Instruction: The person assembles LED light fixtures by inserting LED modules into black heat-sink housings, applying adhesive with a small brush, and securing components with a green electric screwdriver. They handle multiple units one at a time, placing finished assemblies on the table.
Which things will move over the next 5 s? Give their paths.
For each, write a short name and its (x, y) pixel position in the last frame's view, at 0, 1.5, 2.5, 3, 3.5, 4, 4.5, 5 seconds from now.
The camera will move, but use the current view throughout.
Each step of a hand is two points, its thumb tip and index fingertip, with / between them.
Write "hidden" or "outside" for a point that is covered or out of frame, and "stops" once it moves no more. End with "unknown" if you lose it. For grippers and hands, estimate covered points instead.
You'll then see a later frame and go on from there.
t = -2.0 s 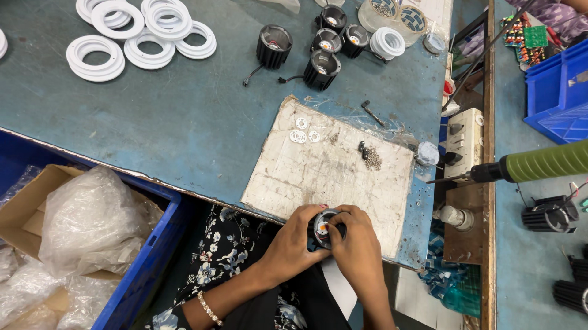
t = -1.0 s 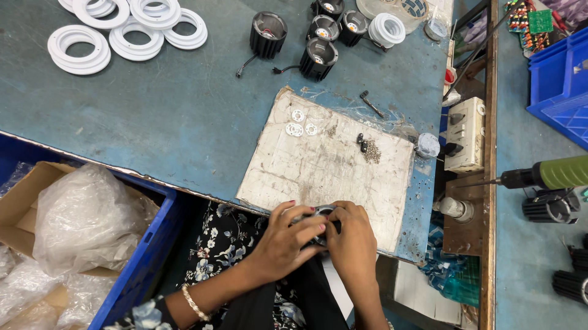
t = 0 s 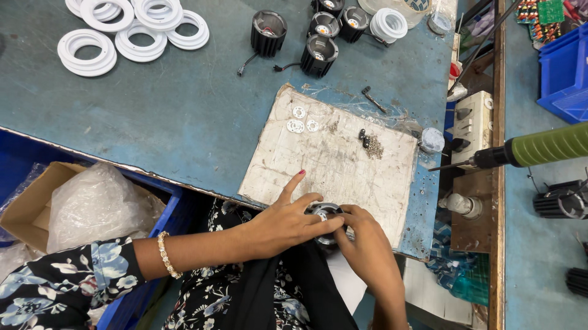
left hand: (313, 229)/(343, 221) (312, 225)/(332, 223) (307, 243)/(332, 225) (312, 245)/(330, 225) stops
right hand: (336, 228)/(334, 217) (326, 243)/(335, 208) (323, 243)/(332, 205) (339, 234)/(335, 206) (377, 170)/(378, 167) (377, 163)/(378, 164) (435, 184)/(435, 178) (450, 171)/(450, 171)

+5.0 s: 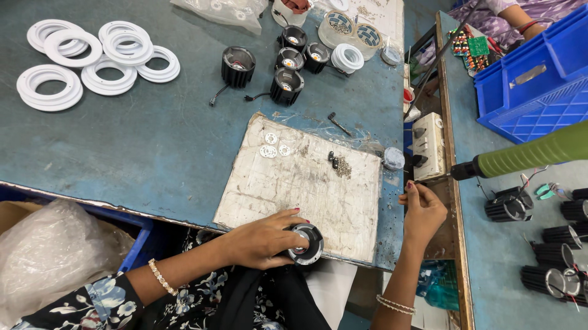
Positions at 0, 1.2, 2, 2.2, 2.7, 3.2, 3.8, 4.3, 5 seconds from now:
green electric screwdriver: (524, 156) (518, 163) (498, 150) (499, 146) (527, 160) (527, 160) (539, 151) (531, 117) (536, 155)
right hand: (410, 183)/(410, 183) (397, 187)/(405, 189) (546, 169)/(529, 134) (487, 161)/(481, 148) (369, 210)/(373, 207) (412, 198)/(412, 195) (390, 192)/(390, 189) (378, 170)/(378, 174) (387, 191)/(395, 187)

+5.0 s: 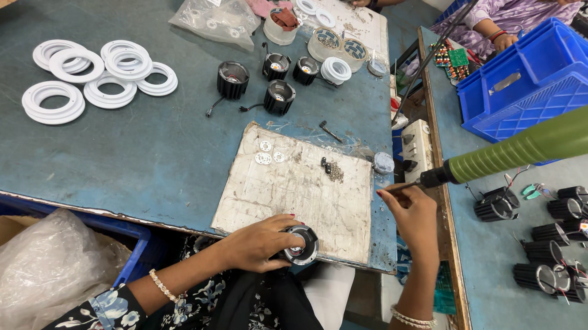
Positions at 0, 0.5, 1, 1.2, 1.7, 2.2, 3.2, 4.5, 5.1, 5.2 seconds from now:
green electric screwdriver: (510, 152) (499, 158) (489, 174) (466, 200) (428, 247) (419, 246) (429, 247) (438, 249) (432, 244) (430, 242)
left hand: (287, 268)/(302, 246) (286, 267)/(302, 245) (286, 265)/(301, 243) (286, 264)/(300, 243) (285, 268)/(301, 245) (284, 269)/(300, 245) (286, 270)/(305, 247) (304, 251)/(301, 247) stops
right hand: (381, 194)/(387, 190) (471, 197)/(477, 158) (553, 160)/(516, 155) (547, 200)/(485, 191) (509, 292)/(429, 241) (491, 295)/(407, 246) (512, 289)/(431, 237) (513, 276)/(452, 239) (513, 281)/(439, 239) (512, 281)/(436, 236)

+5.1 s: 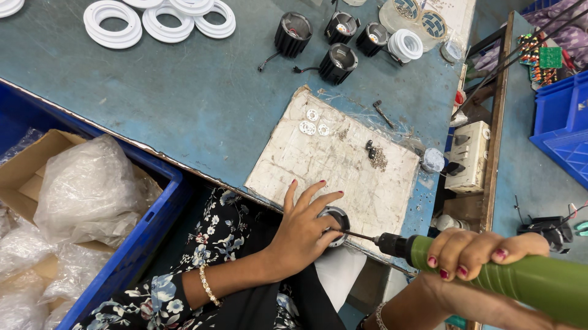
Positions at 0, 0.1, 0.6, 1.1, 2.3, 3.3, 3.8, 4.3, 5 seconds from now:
green electric screwdriver: (501, 270) (500, 268) (495, 263) (495, 264) (484, 267) (473, 252) (469, 240) (468, 234) (495, 240)
left hand: (338, 237)/(332, 234) (339, 237)/(333, 233) (338, 248)/(338, 219) (315, 242)/(326, 222) (316, 240)/(322, 224) (316, 239)/(322, 225) (314, 237)/(321, 224) (311, 233)/(322, 224) (314, 241)/(324, 222)
right hand: outside/(498, 262) outside/(495, 258) outside/(487, 254) outside/(486, 253) outside/(461, 253) (522, 315)/(437, 229) (496, 294)/(416, 215) (498, 287)/(415, 212) (565, 308)/(464, 230)

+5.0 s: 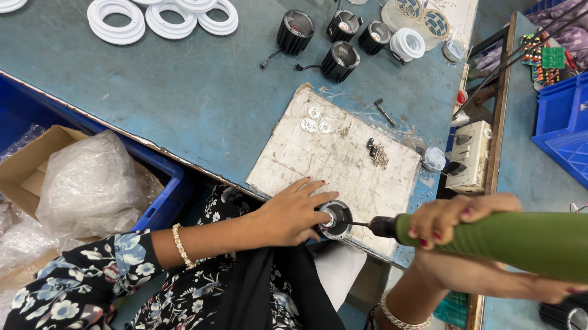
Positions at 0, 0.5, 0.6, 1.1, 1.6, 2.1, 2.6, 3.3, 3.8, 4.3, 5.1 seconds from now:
black heat-sink LED housing: (333, 220) (338, 209) (340, 205) (344, 206) (344, 206) (344, 206) (344, 206) (345, 206) (341, 219) stops
green electric screwdriver: (496, 238) (526, 268) (530, 270) (543, 209) (528, 208) (544, 249) (534, 274) (523, 266) (512, 254) (495, 256) (491, 255)
left hand: (314, 240)/(323, 220) (319, 228)/(346, 179) (320, 223)/(350, 175) (333, 185)/(359, 167) (363, 159)/(364, 157) (365, 182)/(362, 182) (351, 229)/(348, 208) (354, 234)/(353, 202) (338, 241)/(342, 200) (331, 245)/(335, 218) (315, 239)/(332, 215)
right hand: (567, 307)/(464, 228) outside/(526, 258) outside/(530, 262) outside/(524, 199) (569, 256)/(497, 195) outside/(557, 247) outside/(574, 274) outside/(550, 265) (575, 327)/(500, 244) outside/(481, 248) (569, 326)/(484, 245)

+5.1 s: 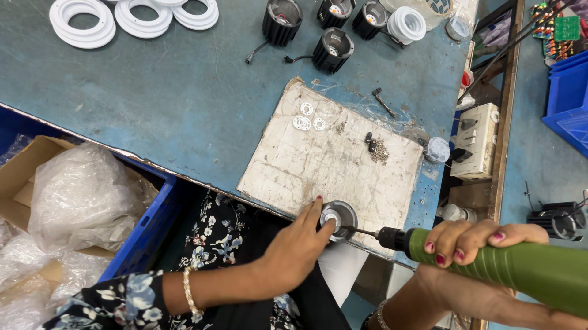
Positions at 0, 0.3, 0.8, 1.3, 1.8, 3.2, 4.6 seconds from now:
green electric screwdriver: (496, 259) (495, 258) (483, 249) (474, 247) (469, 247) (461, 224) (482, 255)
left hand: (313, 244)/(329, 218) (316, 242)/(326, 219) (320, 246)/(327, 223) (318, 245)/(325, 224) (319, 242)/(327, 225) (328, 246)/(331, 228) (331, 249)/(331, 201)
right hand: outside/(488, 250) outside/(489, 248) outside/(458, 226) (527, 303)/(457, 219) (527, 324)/(437, 222) (469, 241)/(434, 197) (452, 230)/(462, 229)

